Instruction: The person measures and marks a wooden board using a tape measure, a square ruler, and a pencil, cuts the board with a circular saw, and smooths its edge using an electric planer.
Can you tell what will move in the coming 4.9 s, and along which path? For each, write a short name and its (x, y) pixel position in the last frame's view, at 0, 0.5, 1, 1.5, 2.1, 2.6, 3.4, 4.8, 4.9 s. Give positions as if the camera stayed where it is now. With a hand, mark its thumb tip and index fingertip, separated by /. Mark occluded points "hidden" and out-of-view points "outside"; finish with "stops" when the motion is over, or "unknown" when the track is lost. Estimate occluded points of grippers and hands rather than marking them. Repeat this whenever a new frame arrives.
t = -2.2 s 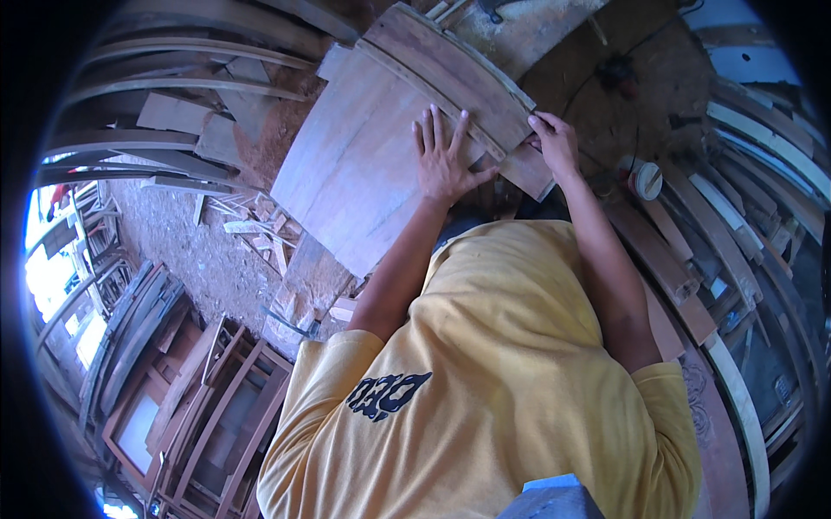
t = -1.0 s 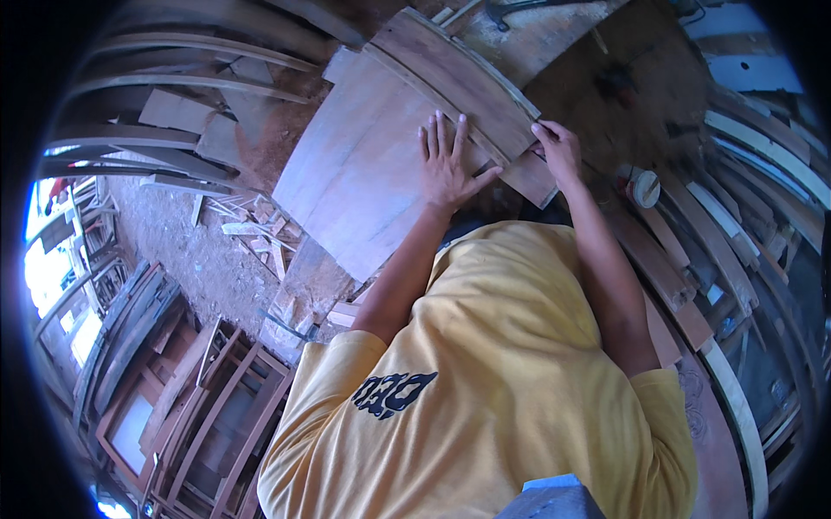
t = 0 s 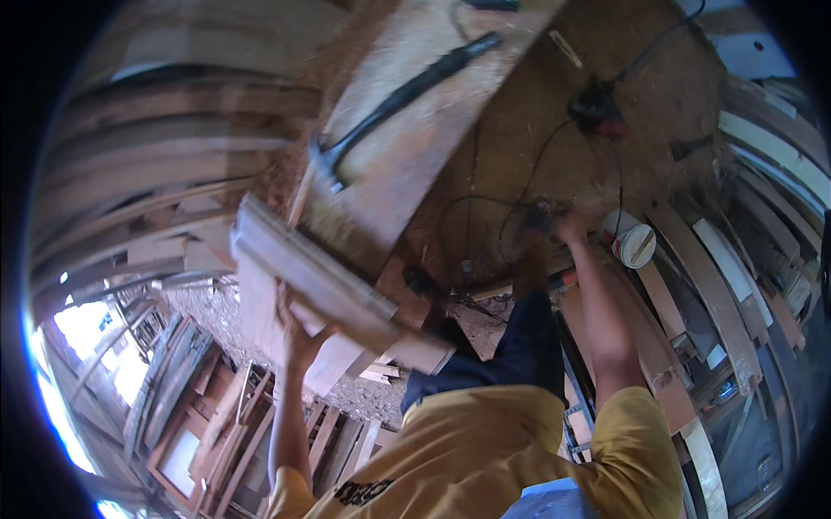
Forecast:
red circular saw: (597, 110) (597, 110) (642, 207) (593, 342) (425, 387) (424, 391) (411, 381) (440, 413) (435, 413)
left hand: (338, 328)/(280, 285) (335, 346)/(274, 306) (355, 321)/(293, 281) (358, 293)/(303, 264) (340, 289)/(301, 267) (341, 297)/(297, 270) (389, 344)/(349, 307) stops
right hand: (551, 208)/(559, 204) (589, 138)/(592, 127) (650, 207)/(652, 192) (602, 357)/(612, 343) (436, 412)/(448, 405) (441, 414)/(449, 408) (425, 409)/(435, 402) (468, 439)/(471, 431) (460, 438)/(462, 429)

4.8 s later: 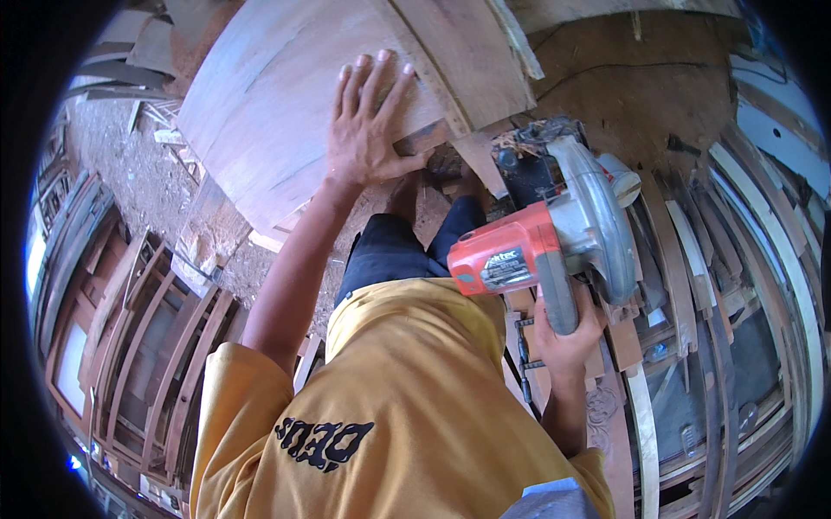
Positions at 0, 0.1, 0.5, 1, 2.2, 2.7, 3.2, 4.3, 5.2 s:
red circular saw: (545, 234) (541, 230) (523, 182) (512, 157) (489, 110) (474, 85) (458, 65) (421, 12) outside
left hand: (428, 147)/(412, 68) (428, 148)/(409, 67) (425, 150)/(414, 66) (444, 154)/(425, 67) (436, 142)/(428, 75) (437, 149)/(427, 79) (438, 164)/(423, 86) (443, 180)/(436, 117) (441, 180)/(439, 103)
right hand: (545, 290)/(557, 277) (539, 286)/(551, 271) (509, 241)/(531, 227) (505, 213)/(528, 213) (489, 171)/(511, 169) (472, 148)/(495, 142) (451, 126)/(473, 121) (415, 69)/(434, 58) (388, 25)/(407, 9)

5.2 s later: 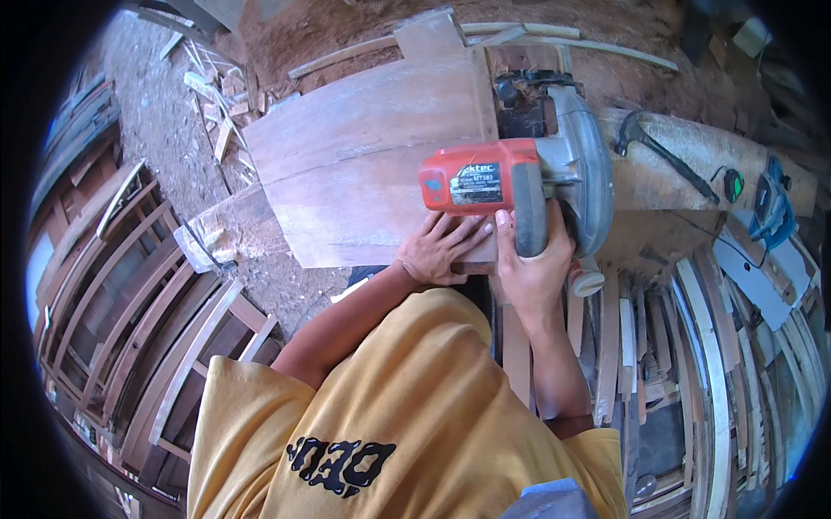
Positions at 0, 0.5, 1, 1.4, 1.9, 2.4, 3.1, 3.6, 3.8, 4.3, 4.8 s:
wooden saw guide jig: (519, 58) (519, 58) (519, 58) (519, 58) (519, 58) (519, 58) (457, 177) (464, 177) (453, 191) (448, 176) (448, 176)
red circular saw: (523, 169) (522, 147) (517, 119) (517, 98) (512, 71) (604, 178) (638, 318) (633, 252) (613, 228) (612, 217) (611, 207)
right hand: (502, 216)/(519, 208) (502, 196)/(522, 189) (503, 164)/(522, 158) (508, 134)/(522, 127) (500, 88)/(517, 67) (622, 225)/(646, 201) (638, 341)/(646, 335) (638, 258)/(645, 253) (617, 236)/(621, 240) (584, 212)/(588, 218) (589, 204)/(591, 207)

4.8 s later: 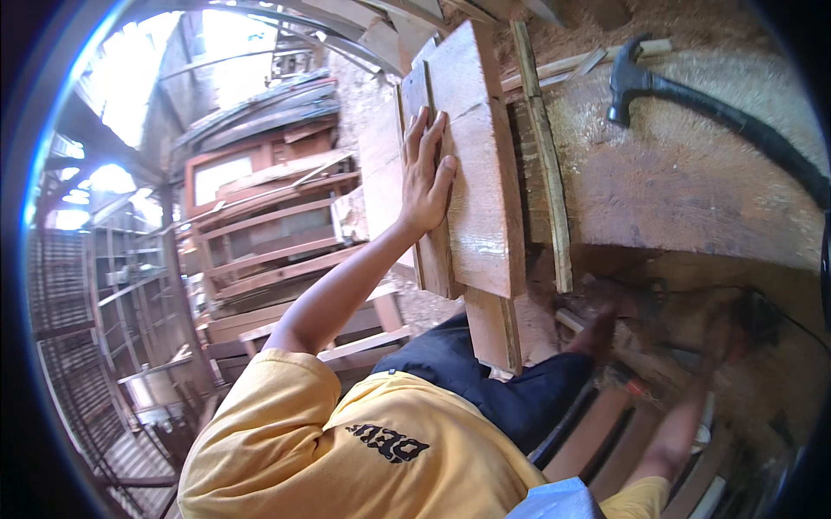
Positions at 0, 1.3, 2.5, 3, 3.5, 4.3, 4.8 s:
narrow wooden offcut strip: (545, 156) (256, 253) (229, 279) (230, 279) (232, 278) (233, 279) (241, 280)
left hand: (454, 159)/(442, 116) (237, 229)/(246, 216) (218, 271)/(217, 261) (221, 270)/(222, 261) (227, 267)/(227, 262) (223, 273)/(226, 259) (224, 264)/(233, 254)
right hand: (723, 314)/(727, 320) (295, 326)/(312, 298) (250, 325)/(254, 310) (249, 321)/(256, 309) (248, 320)/(260, 306) (249, 319)/(265, 312) (260, 308)/(274, 317)

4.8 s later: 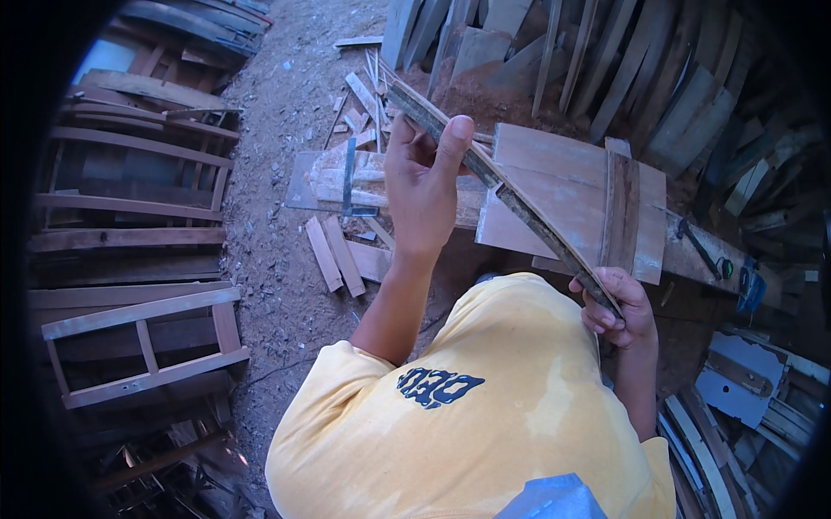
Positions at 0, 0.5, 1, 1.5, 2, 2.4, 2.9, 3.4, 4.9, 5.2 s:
wide wooden board: (574, 197) (574, 197) (574, 197) (574, 197) (574, 197) (574, 197) (574, 197) (574, 197) (510, 89) (510, 98)
wooden saw guide jig: (621, 210) (621, 210) (621, 210) (621, 210) (614, 221) (657, 238) (703, 253) (711, 250) stops
narrow wooden offcut strip: (509, 195) (520, 199) (553, 174) hidden hidden hidden hidden hidden hidden hidden
left hand: (460, 121)/(449, 118) (449, 119)/(465, 124) (419, 145)/(416, 146) (501, 217)/(494, 194) (541, 281)/(561, 253) (572, 301)/(594, 278) (562, 293)/(573, 264) (536, 284)/(532, 253) (479, 234)/(469, 195) (481, 235)/(470, 185)
right hand: (607, 267)/(576, 286) (610, 271)/(591, 276) (587, 222)/(588, 199) (605, 263)/(618, 253) (597, 275)/(610, 282) (649, 288)/(642, 288) (694, 296)/(690, 297) (667, 258)/(668, 256) (555, 31)/(556, 56) (597, 20)/(604, 2)

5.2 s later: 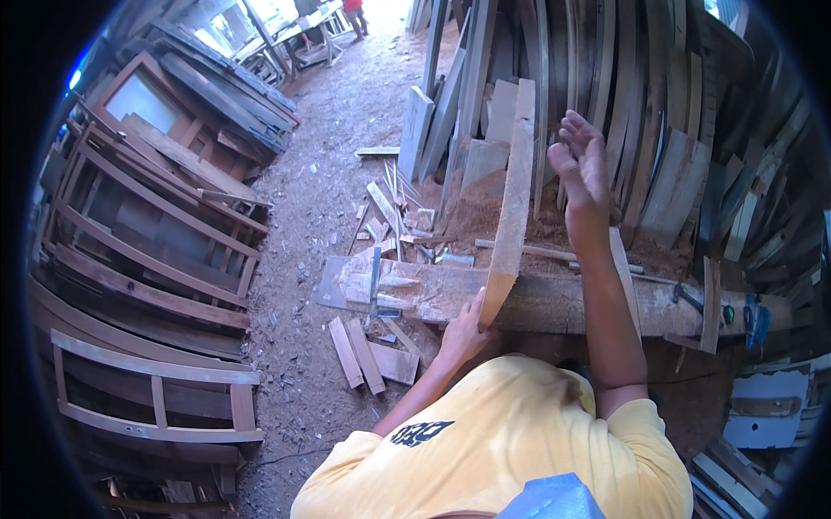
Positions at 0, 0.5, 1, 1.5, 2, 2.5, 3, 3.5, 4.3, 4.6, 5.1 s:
wide wooden board: (512, 208) (510, 211) (452, 218) (396, 279) (388, 337) (517, 311) (577, 311) (563, 313) (578, 310) stops
metal square ruler: (375, 284) (375, 284) (375, 284) (375, 284) (375, 284) (375, 284) (375, 284) (375, 284) (364, 284) (371, 285) (457, 386)
left hand: (492, 330)/(481, 288) (432, 274)/(428, 251) (461, 149)/(437, 123) (338, 340)/(321, 277) (325, 405)/(301, 353) (410, 312)/(408, 303) (501, 295)/(493, 286) (503, 295)/(489, 285) (372, 302)/(374, 310) (375, 317)/(366, 330) (455, 403)/(437, 393)
right hand: (557, 146)/(566, 122) (542, 166)/(540, 138) (507, 290)/(506, 284) (495, 285)/(495, 288) (493, 298)/(501, 295) (615, 282)/(627, 292) (650, 299)/(657, 312) (643, 305)/(657, 312) (655, 383)/(664, 385) (676, 377)/(680, 378) (718, 326)/(726, 317)

